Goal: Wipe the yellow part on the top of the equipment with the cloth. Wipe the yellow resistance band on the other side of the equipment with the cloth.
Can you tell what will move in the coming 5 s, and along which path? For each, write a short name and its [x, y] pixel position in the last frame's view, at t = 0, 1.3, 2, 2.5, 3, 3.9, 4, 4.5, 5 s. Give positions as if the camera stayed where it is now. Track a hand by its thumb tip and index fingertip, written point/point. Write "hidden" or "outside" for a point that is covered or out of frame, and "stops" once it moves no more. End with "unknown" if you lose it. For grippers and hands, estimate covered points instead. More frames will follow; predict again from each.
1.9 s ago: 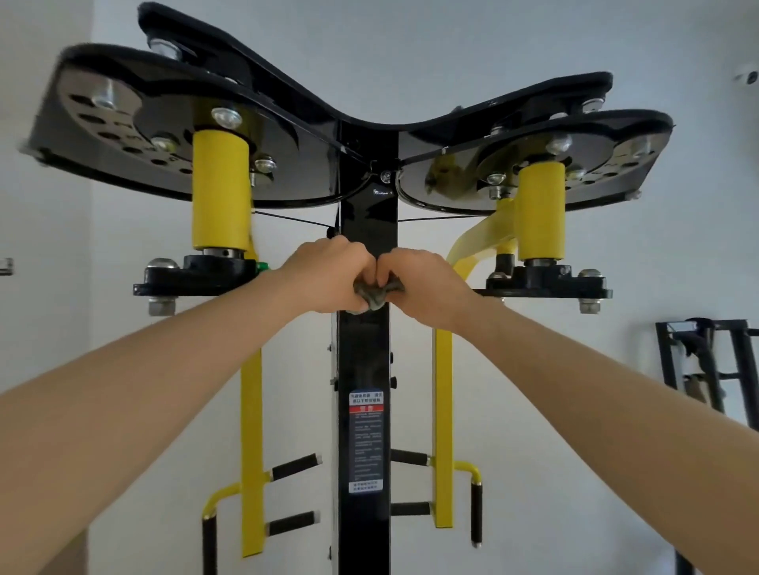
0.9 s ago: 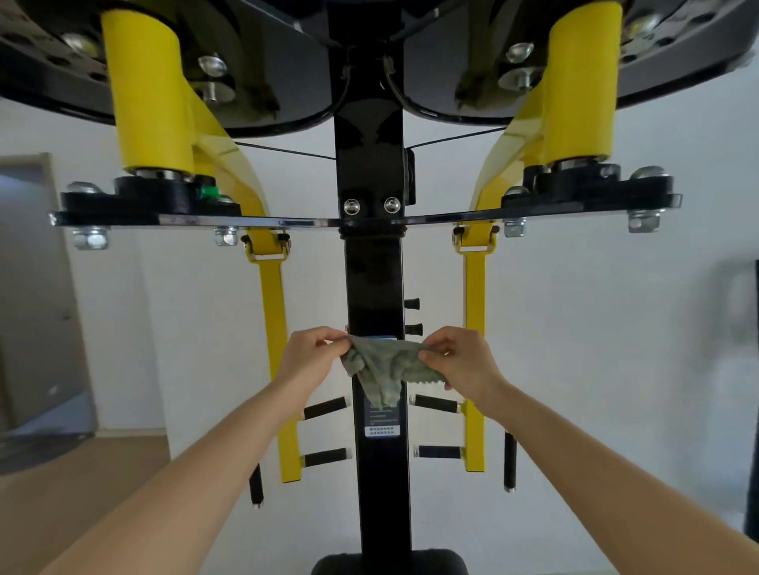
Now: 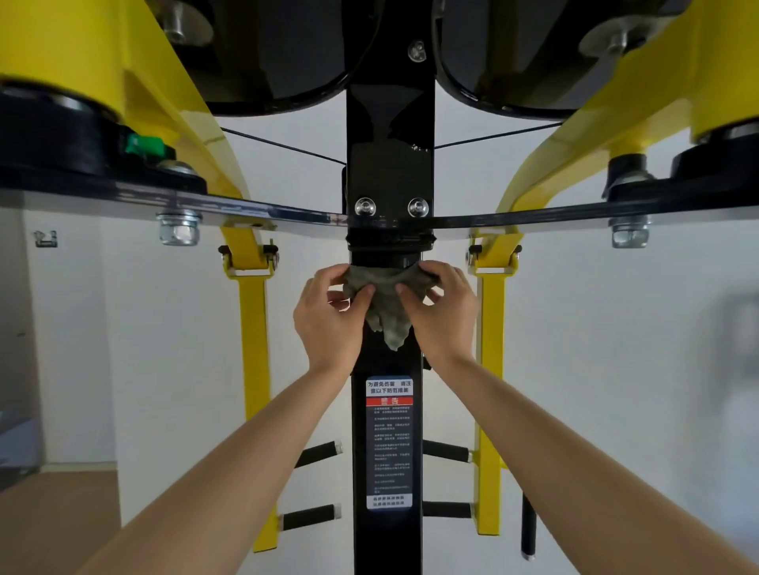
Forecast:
gray-green cleaning cloth: [389, 299] [391, 527] outside [400, 419] [517, 349] outside outside outside outside
left hand: [368, 284]/[347, 267] [371, 523]/[350, 509] outside [370, 410]/[360, 415] [468, 328]/[452, 307] outside outside outside outside
right hand: [401, 288]/[417, 266] [408, 522]/[421, 499] outside [420, 398]/[422, 397] [574, 339]/[577, 306] outside outside outside outside

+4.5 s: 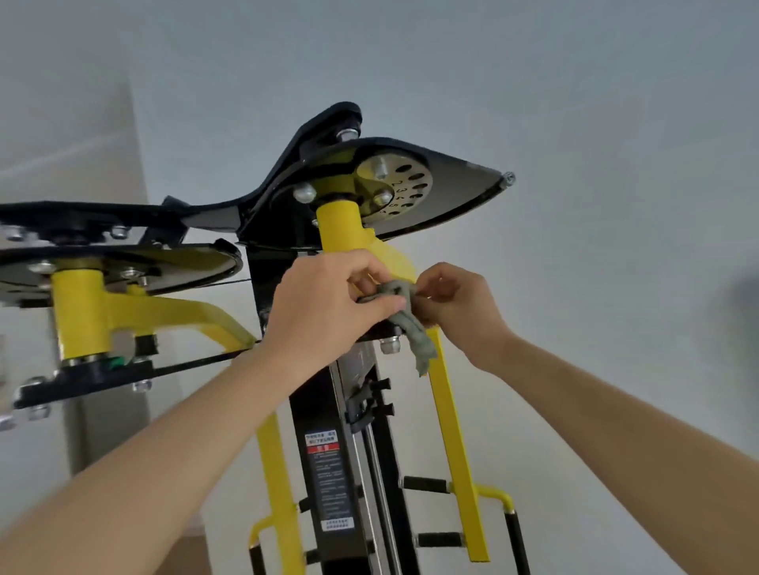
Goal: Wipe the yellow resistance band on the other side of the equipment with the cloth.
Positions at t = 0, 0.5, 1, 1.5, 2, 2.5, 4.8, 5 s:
gray-green cleaning cloth: [406, 315] [401, 312] [407, 240] [402, 203] [414, 218] [444, 199] hidden [418, 228]
left hand: [407, 297]/[393, 284] [383, 293]/[382, 280] [357, 215]/[315, 159] [352, 219]/[339, 139] [369, 206]/[347, 142] [354, 202]/[339, 137] [378, 211]/[394, 141] [379, 211]/[391, 143]
right hand: [416, 306]/[419, 300] [395, 301]/[389, 294] [418, 239]/[426, 236] [420, 193]/[408, 199] [412, 226]/[418, 222] [454, 192]/[436, 193] unknown

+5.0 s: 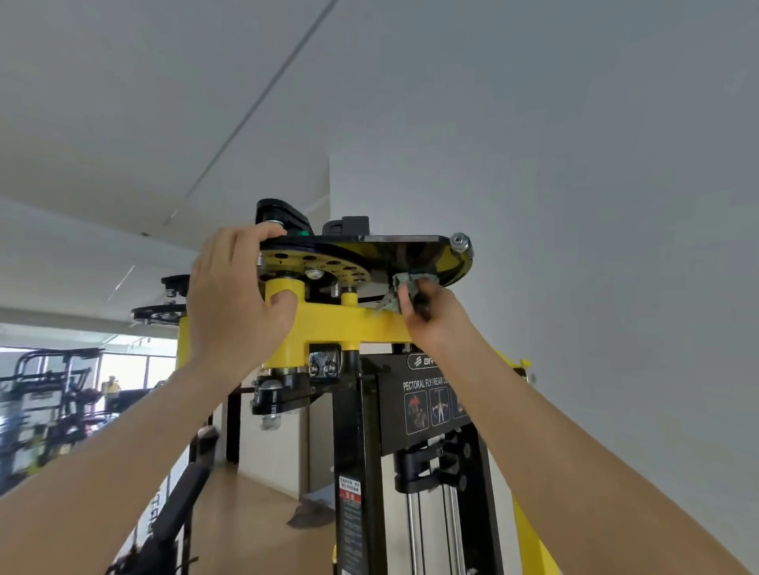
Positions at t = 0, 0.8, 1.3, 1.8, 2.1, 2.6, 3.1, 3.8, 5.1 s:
gray-green cleaning cloth: [408, 292] [319, 316] [314, 338] [315, 349] [307, 357] [314, 345] [364, 341] [414, 340] [482, 367]
left hand: [276, 293]/[277, 234] [321, 335]/[310, 289] [281, 304]/[289, 299] [285, 318]/[290, 314] [295, 347]/[304, 322] [300, 357]/[296, 322] [350, 353]/[342, 330] [398, 347]/[399, 327] [485, 362]/[484, 341]
right hand: [414, 286]/[414, 280] [317, 345]/[311, 297] [350, 318]/[351, 310] [360, 314]/[344, 312] [307, 344]/[319, 306] [327, 354]/[337, 302] [376, 348]/[383, 305] [424, 347]/[425, 307] [489, 379]/[488, 356]

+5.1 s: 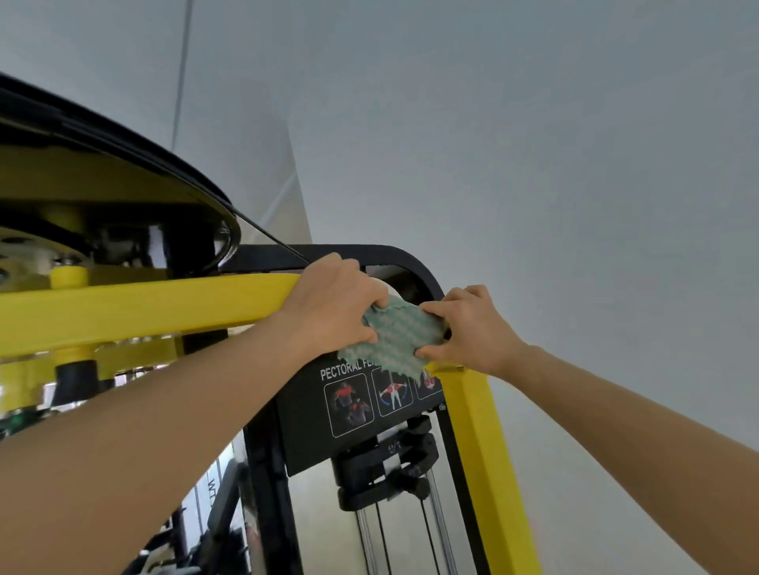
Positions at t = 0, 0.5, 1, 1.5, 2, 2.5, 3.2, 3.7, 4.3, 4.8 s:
gray-green cleaning cloth: [396, 336] [405, 336] [319, 308] [261, 306] [312, 364] [209, 354] [274, 331] [367, 347] [432, 364] [351, 344]
left hand: [386, 330]/[388, 296] [399, 333]/[391, 293] [317, 309]/[293, 265] [232, 309]/[218, 305] [292, 336]/[291, 321] [166, 358]/[137, 362] [248, 325]/[256, 325] [347, 332]/[348, 327] [423, 353]/[421, 351] [335, 339]/[329, 330]
right hand: [413, 351]/[415, 316] [431, 349]/[414, 321] [332, 324]/[322, 289] [282, 281]/[276, 272] [299, 335]/[295, 326] [279, 308]/[275, 270] [327, 303]/[323, 282] [399, 322]/[385, 300] [400, 321]/[386, 297] [419, 319]/[392, 297]

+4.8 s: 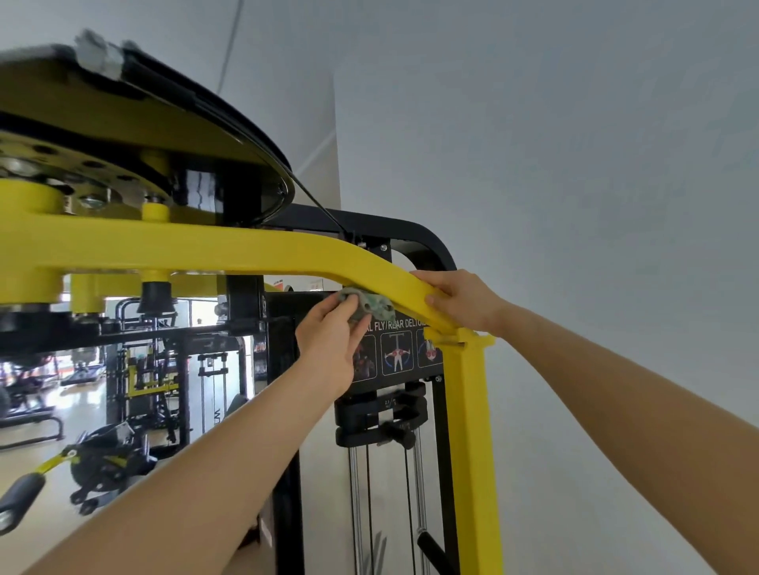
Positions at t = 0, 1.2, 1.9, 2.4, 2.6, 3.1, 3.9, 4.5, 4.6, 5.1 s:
gray-green cleaning cloth: [370, 306] [495, 413] [501, 404] [507, 440] [502, 465] [498, 467] [469, 393] [473, 438] [473, 459] [482, 565]
left hand: [357, 299]/[353, 291] [473, 404]/[473, 410] [458, 376]/[457, 373] [484, 407]/[472, 393] [482, 410]/[485, 382] [479, 431]/[477, 438] [448, 352]/[437, 354] [474, 429]/[445, 404] [475, 452]/[448, 425] [484, 565]/[457, 539]
right hand: [432, 295]/[411, 271] [525, 383]/[524, 391] [499, 360]/[498, 355] [489, 389]/[489, 383] [504, 419]/[495, 412] [516, 435]/[528, 430] [485, 362]/[490, 354] [483, 436]/[482, 399] [484, 458]/[483, 420] [496, 570]/[490, 528]

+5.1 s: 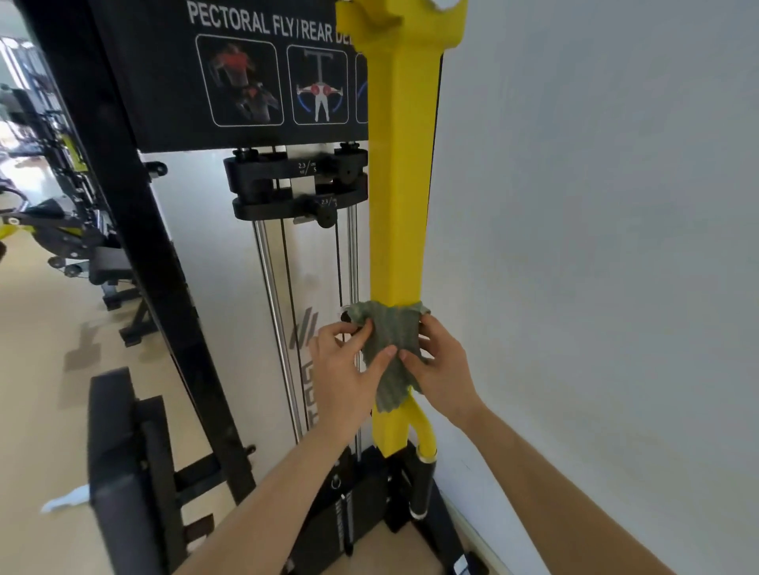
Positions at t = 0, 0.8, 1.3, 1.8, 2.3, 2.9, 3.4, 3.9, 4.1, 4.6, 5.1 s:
gray-green cleaning cloth: [390, 346] [409, 423] [411, 450] [356, 435] [375, 436] [365, 439] [380, 418] [382, 458] [358, 431] [372, 426] [368, 401]
left hand: [391, 347]/[370, 322] [405, 433]/[396, 424] [404, 458]/[405, 446] [356, 432]/[353, 414] [383, 452]/[377, 431] [374, 448]/[367, 427] [393, 421]/[374, 401] [399, 462]/[383, 447] [365, 437]/[355, 413] [375, 429]/[380, 403] [374, 416]/[378, 386]
right hand: [404, 351]/[406, 315] [425, 441]/[415, 436] [430, 484]/[416, 472] [412, 426]/[413, 407] [416, 420]/[417, 406] [411, 423]/[413, 407] [415, 421]/[416, 406] [420, 418]/[421, 401] [420, 421]/[421, 405] [423, 427]/[425, 409] [423, 426]/[424, 409]

